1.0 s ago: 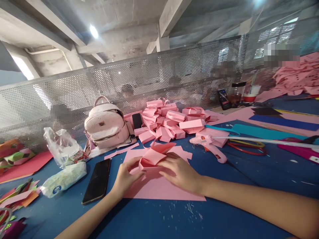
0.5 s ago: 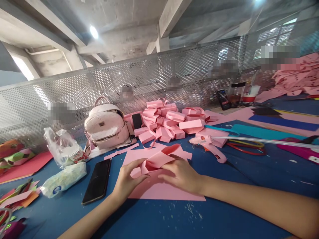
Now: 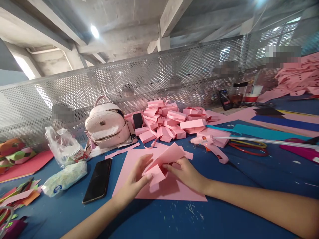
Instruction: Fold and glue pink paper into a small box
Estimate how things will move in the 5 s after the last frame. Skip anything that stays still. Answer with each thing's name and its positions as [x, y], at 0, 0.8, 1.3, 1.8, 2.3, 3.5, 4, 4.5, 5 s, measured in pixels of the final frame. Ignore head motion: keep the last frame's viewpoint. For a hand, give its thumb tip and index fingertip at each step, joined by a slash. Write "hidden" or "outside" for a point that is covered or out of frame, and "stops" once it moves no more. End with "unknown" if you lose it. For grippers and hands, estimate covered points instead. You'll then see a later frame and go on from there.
folded pink paper box: [160, 163] [145, 151] [154, 158] [162, 170] [162, 170] [157, 163] [156, 162] [155, 160] [165, 167]
left hand: [152, 174]/[153, 156] [137, 157]/[143, 148] [146, 165]/[157, 157] unknown
right hand: [161, 164]/[161, 171] [163, 158]/[164, 161] [159, 174]/[158, 166] [157, 189]/[153, 186] [154, 192]/[152, 186] [157, 179]/[160, 180] [158, 180]/[161, 176] [159, 180]/[158, 172] [160, 173]/[156, 176]

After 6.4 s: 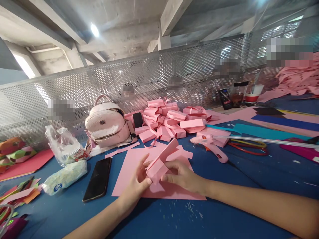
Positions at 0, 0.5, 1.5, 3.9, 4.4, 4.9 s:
folded pink paper box: [160, 163] [158, 159] [144, 149] [152, 155] stops
left hand: [153, 176]/[150, 152] [151, 169]/[142, 151] [139, 157]/[134, 149] [151, 172]/[137, 147] [153, 172]/[138, 147] [153, 173]/[138, 147]
right hand: [160, 179]/[156, 181] [158, 174]/[153, 173] [217, 150]/[222, 147] unknown

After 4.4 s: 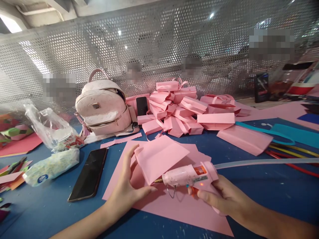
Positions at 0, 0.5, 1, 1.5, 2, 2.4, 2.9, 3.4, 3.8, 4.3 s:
pink hot glue gun: hidden hidden [191, 179] [191, 179] [192, 179] [193, 177] [195, 176] [198, 174] [199, 172] [201, 170]

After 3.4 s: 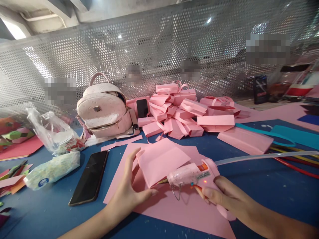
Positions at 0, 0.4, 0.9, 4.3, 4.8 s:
folded pink paper box: [161, 163] [161, 162] [161, 161] [148, 155] [148, 156]
pink hot glue gun: [198, 177] [200, 175] [202, 173] hidden [247, 151]
left hand: [158, 188]/[142, 148] [159, 189]/[142, 148] [158, 189]/[142, 148] [146, 172]/[133, 146] [145, 172]/[132, 147]
right hand: [198, 182]/[205, 195] [201, 180]/[208, 196] [202, 177]/[213, 195] unknown

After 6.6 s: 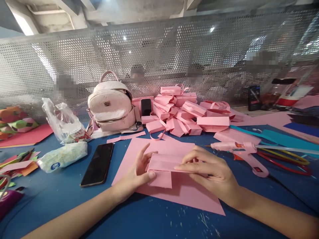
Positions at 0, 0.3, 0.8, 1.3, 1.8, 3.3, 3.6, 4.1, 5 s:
folded pink paper box: [165, 166] [166, 166] [165, 166] [165, 166] [165, 166] [166, 171] [165, 171] [166, 171] [175, 186]
left hand: [156, 170]/[152, 142] [156, 171]/[152, 143] [155, 169]/[152, 144] [154, 168]/[152, 144] [154, 167]/[152, 145] [151, 162]/[148, 146] [151, 162]/[147, 146] [150, 163]/[147, 145] [159, 177]/[155, 150]
right hand: [186, 164]/[173, 168] [187, 165]/[174, 170] [186, 165]/[174, 170] [187, 166]/[174, 171] [186, 167]/[174, 171] [188, 180]/[172, 180] [186, 180]/[171, 182] [185, 185]/[172, 185] [189, 192]/[169, 181]

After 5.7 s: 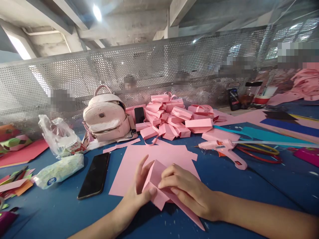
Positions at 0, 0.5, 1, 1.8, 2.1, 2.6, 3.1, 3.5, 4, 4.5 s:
folded pink paper box: [164, 186] [165, 186] [159, 171] [158, 172] stops
left hand: [155, 185]/[150, 154] [154, 184]/[149, 155] [144, 166]/[138, 151] [145, 168]/[141, 151] [144, 168]/[141, 151] [145, 167]/[143, 152] [145, 168]/[142, 152] [148, 170]/[141, 152] stops
right hand: [174, 186]/[159, 189] [175, 186]/[162, 188] [168, 183]/[167, 179] [171, 181]/[170, 185] [171, 184]/[169, 187] [171, 184]/[169, 188] [171, 185]/[169, 188] [171, 185]/[168, 189] [171, 186]/[169, 191] [171, 187]/[168, 192]

